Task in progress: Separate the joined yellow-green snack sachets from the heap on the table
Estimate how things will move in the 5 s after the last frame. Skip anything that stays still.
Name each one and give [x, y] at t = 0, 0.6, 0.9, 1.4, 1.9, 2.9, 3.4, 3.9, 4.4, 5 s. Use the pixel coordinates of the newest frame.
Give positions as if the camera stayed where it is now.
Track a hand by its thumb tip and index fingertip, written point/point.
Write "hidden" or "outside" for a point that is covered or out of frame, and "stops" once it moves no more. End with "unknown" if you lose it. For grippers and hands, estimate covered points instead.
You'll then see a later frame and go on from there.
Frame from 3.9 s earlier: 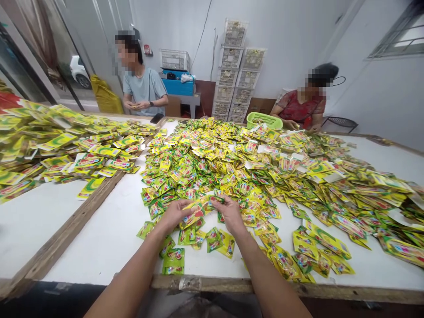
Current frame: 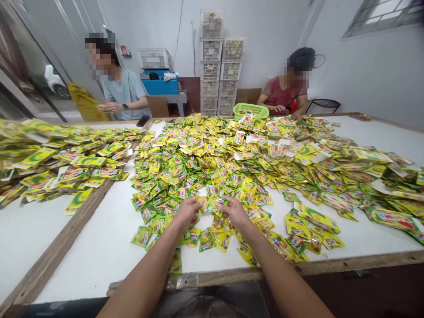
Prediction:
small bunch of yellow-green sachets: [209, 204] [210, 200] [209, 207] [211, 210] [214, 207] [218, 208] [214, 186] [213, 193] [211, 192] hidden
yellow snack carton: hidden hidden hidden hidden [189, 146] [216, 196] [199, 197] [204, 204] stops
left hand: [208, 201]/[207, 204] [208, 199]/[205, 195] [207, 202]/[204, 206] [213, 219]/[205, 215] [191, 146]/[186, 151] [207, 197]/[206, 197] [199, 196]/[198, 197] [202, 200]/[200, 199] stops
right hand: [215, 204]/[215, 197] [217, 197]/[217, 199] [209, 207]/[209, 205] [209, 213]/[208, 212] [211, 205]/[215, 212] [211, 209]/[209, 207] [214, 185]/[225, 191] [209, 193]/[224, 197] [213, 191]/[214, 193] [208, 197]/[207, 202]

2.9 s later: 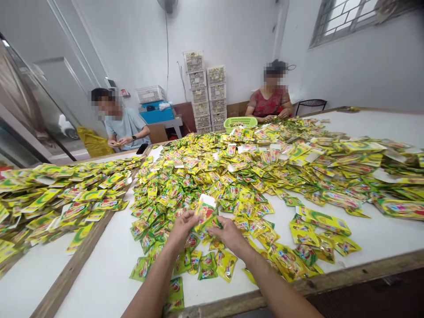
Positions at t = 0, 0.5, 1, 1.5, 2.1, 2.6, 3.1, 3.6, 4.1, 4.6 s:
small bunch of yellow-green sachets: [213, 225] [207, 202] [208, 210] [206, 209] hidden hidden hidden hidden hidden hidden
yellow snack carton: [204, 212] [190, 215] [196, 223] [195, 222] [194, 225] [199, 211] [64, 229] [44, 246] [44, 246] hidden
left hand: [200, 214]/[201, 215] [193, 215]/[194, 216] [197, 218]/[197, 217] [198, 216]/[197, 213] [198, 217]/[199, 215] [206, 219]/[206, 215] [141, 204]/[132, 206] [212, 222]/[201, 222] [209, 223]/[202, 220] [203, 218]/[200, 217]
right hand: [205, 227]/[204, 225] [206, 201]/[219, 205] [203, 210]/[220, 212] [207, 207]/[210, 209] [203, 215]/[204, 220] [201, 214]/[201, 214] [215, 229]/[218, 221] [217, 211]/[215, 208] [203, 213]/[210, 222] [202, 215]/[206, 218]

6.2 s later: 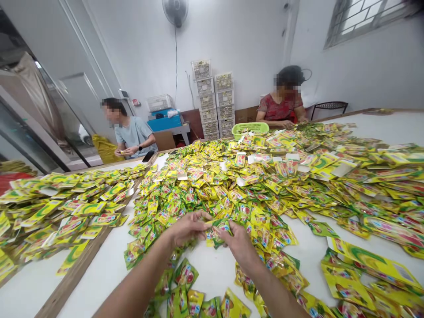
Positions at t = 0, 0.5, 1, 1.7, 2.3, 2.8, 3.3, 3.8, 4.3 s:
small bunch of yellow-green sachets: [219, 229] [214, 234] [213, 234] [223, 227] [220, 230] [215, 233] [215, 238] [212, 239] hidden
yellow snack carton: hidden [201, 175] [198, 188] [202, 244] [201, 252] [197, 256] stops
left hand: [211, 226]/[211, 219] [206, 177]/[199, 174] [201, 192]/[196, 190] [199, 245]/[199, 242] [201, 251]/[200, 246] [202, 250]/[202, 245] [204, 253]/[203, 245] [203, 251]/[203, 244] [202, 248]/[200, 242]
right hand: [215, 228]/[217, 230] [211, 233]/[211, 233] [212, 234]/[214, 234] [219, 228]/[235, 235] [216, 230]/[229, 240] [212, 236]/[217, 231] [215, 242]/[219, 239] [212, 245]/[214, 244] [204, 243]/[206, 256]

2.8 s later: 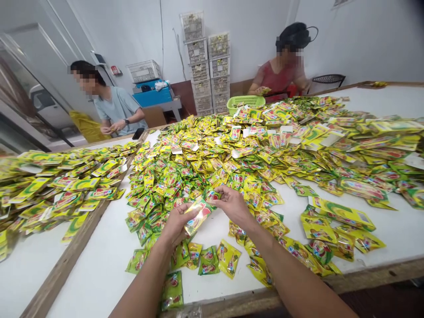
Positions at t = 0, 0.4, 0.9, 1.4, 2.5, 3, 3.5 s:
small bunch of yellow-green sachets: hidden hidden hidden hidden [176, 191] [207, 200] [206, 202]
left hand: [201, 211]/[201, 207] [203, 213]/[201, 208] [202, 211]/[201, 207] [201, 209]/[199, 205] [182, 192]/[175, 191] [202, 194]/[196, 203] [202, 195]/[200, 202]
right hand: [210, 200]/[214, 196] [212, 204]/[216, 202] [210, 206]/[212, 206] [203, 205]/[205, 216] [208, 198]/[207, 200] [210, 194]/[214, 191] [208, 197]/[211, 196]

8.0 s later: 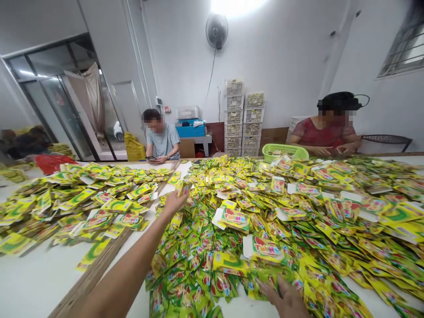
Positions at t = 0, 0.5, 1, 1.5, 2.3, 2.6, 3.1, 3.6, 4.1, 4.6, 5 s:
small bunch of yellow-green sachets: [264, 284] [265, 304] [268, 300] [269, 287] [254, 283] hidden hidden hidden hidden hidden hidden
yellow snack carton: [180, 187] [241, 269] [245, 316] [244, 312] [240, 317] [238, 316] [233, 313] hidden hidden hidden hidden
yellow snack carton: [229, 263] [229, 263] [229, 263] [229, 263] [229, 263] [229, 263] [229, 263] [229, 263] [246, 279] outside [219, 281]
yellow snack sachet: hidden hidden hidden hidden hidden hidden hidden [311, 293] [298, 295] [266, 300] [237, 262]
left hand: [189, 194]/[188, 196] [246, 273]/[246, 262] outside/[240, 309] [248, 295]/[245, 292] [248, 300]/[247, 292] [248, 299]/[245, 292] [241, 311]/[234, 294] unknown
right hand: [261, 279]/[263, 273] [263, 298]/[249, 271] [262, 305]/[256, 294] [264, 288]/[266, 288] [257, 287]/[260, 282] [255, 294]/[252, 301] [260, 298]/[256, 287] [315, 302]/[317, 291] [297, 285]/[303, 285] [268, 298]/[267, 294] [260, 291]/[245, 262]

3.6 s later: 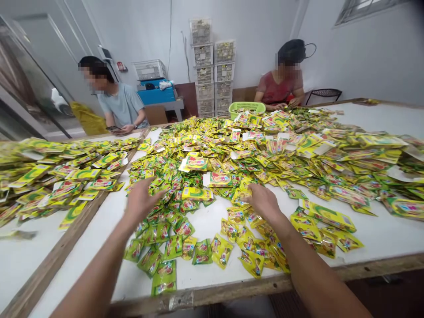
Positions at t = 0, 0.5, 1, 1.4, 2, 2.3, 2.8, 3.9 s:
yellow snack carton: [197, 193] [202, 196] [204, 214] [181, 199] [192, 208] [194, 213] [194, 213] [193, 209]
yellow snack sachet: [244, 194] [232, 194] [213, 203] [193, 186] hidden hidden hidden hidden
right hand: [245, 198]/[247, 192] [231, 188]/[236, 188] [214, 200]/[215, 200] [212, 200]/[203, 188] [209, 195]/[210, 194] [210, 201]/[210, 200] [206, 204]/[205, 204] [210, 210]/[213, 202]

